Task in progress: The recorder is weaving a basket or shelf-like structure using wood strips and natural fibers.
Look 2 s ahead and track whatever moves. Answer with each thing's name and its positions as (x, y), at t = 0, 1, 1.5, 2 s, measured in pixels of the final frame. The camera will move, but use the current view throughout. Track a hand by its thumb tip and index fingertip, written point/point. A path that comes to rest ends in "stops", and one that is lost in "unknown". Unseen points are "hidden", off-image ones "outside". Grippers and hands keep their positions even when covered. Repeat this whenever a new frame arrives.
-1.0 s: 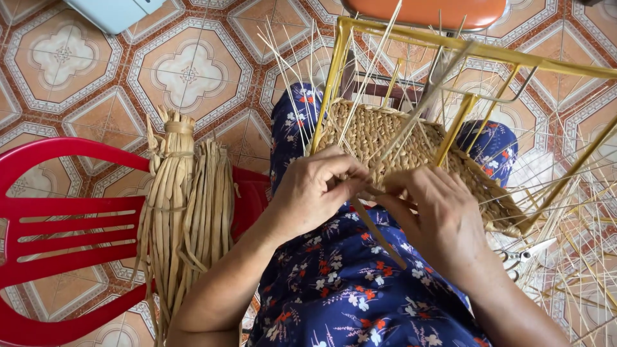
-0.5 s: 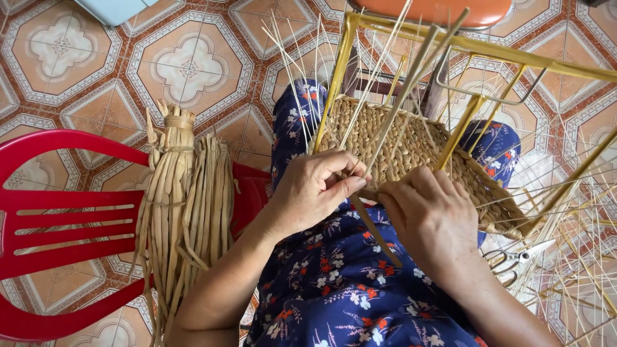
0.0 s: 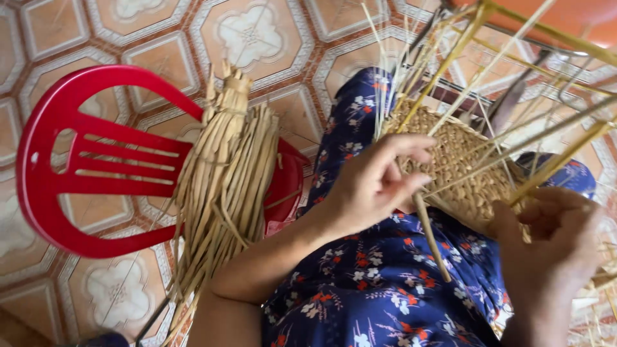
woven basket with yellow frame: (477, 145) (470, 146) (470, 146) (536, 155)
left hand: (418, 175)/(419, 146) (239, 155)/(249, 149) (398, 207)/(403, 195) (438, 187)/(446, 175)
right hand: (499, 207)/(541, 208) (481, 247)/(479, 235) unknown

